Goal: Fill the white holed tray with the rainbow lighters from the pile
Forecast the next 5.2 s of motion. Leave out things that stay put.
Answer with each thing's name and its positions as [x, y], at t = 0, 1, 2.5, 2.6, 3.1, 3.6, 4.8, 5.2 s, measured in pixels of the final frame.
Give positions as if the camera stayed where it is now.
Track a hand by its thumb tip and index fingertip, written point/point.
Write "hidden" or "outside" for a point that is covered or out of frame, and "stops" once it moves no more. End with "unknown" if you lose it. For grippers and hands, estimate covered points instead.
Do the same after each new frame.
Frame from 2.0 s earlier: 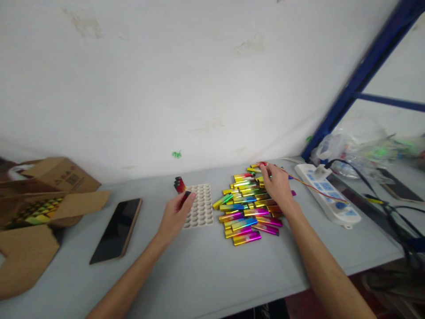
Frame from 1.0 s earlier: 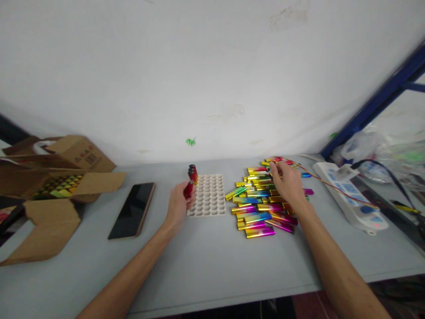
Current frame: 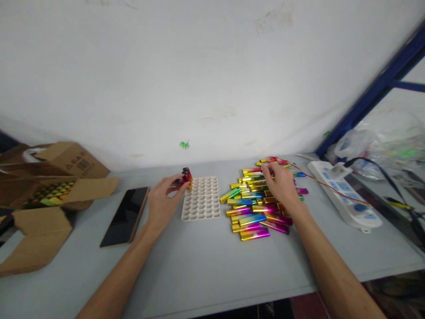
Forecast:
red-gold lighter with black top: hidden hidden [230, 173] [211, 181] [191, 194] [187, 192] [186, 188] [186, 187]
left hand: [188, 184]/[185, 176] [254, 166]/[256, 165] [245, 174]/[240, 175] [226, 178]/[221, 186] [194, 183]/[192, 201] [186, 176]/[192, 193] [188, 187]/[187, 184] [189, 187]/[189, 185]
right hand: [263, 165]/[266, 175] [318, 151]/[308, 165] [277, 162]/[274, 168] [274, 163]/[272, 168] [262, 167]/[264, 174] [259, 168]/[260, 174] [207, 227]/[205, 208] [208, 224]/[205, 207]

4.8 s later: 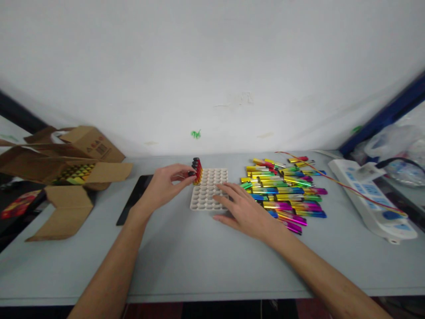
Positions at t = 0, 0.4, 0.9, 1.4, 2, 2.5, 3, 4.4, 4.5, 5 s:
red-gold lighter with black top: hidden hidden hidden [299, 156] [279, 152] [214, 178] [202, 185] [192, 182] stops
left hand: [198, 177]/[197, 174] [199, 177]/[199, 175] [224, 166]/[220, 167] [298, 156]/[292, 158] [278, 153]/[279, 154] [228, 181]/[218, 180] [204, 170]/[206, 191] [193, 185]/[194, 179] [193, 185]/[194, 179] [196, 185]/[199, 179]
right hand: [215, 218]/[213, 199] [215, 215]/[213, 198] [252, 170]/[257, 176] [355, 150]/[353, 165] [355, 148]/[355, 167] [297, 156]/[305, 173] [284, 159]/[296, 177] [213, 215]/[212, 197] [214, 213]/[211, 196] [214, 212]/[211, 196]

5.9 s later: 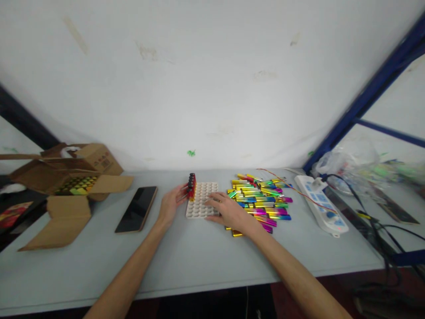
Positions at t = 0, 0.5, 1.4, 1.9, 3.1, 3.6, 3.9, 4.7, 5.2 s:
red-gold lighter with black top: hidden hidden [248, 170] [213, 185] [184, 199] [189, 198] stops
right hand: [206, 218]/[204, 206] [212, 210]/[212, 197] [284, 168]/[285, 182] [265, 173]/[268, 189] [257, 176]/[264, 192] [257, 175]/[265, 192] [257, 175]/[265, 192] [282, 168]/[278, 184] [283, 168]/[278, 184]

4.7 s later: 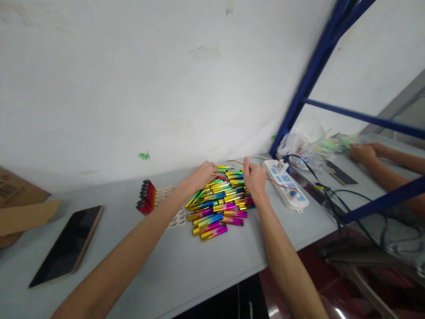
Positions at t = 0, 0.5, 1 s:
red-gold lighter with black top: hidden [209, 169] [167, 204]
left hand: [216, 177]/[221, 176] [214, 171]/[212, 169] [170, 191]/[174, 209]
right hand: [245, 158]/[244, 175] [245, 158]/[245, 175] [234, 162]/[241, 180]

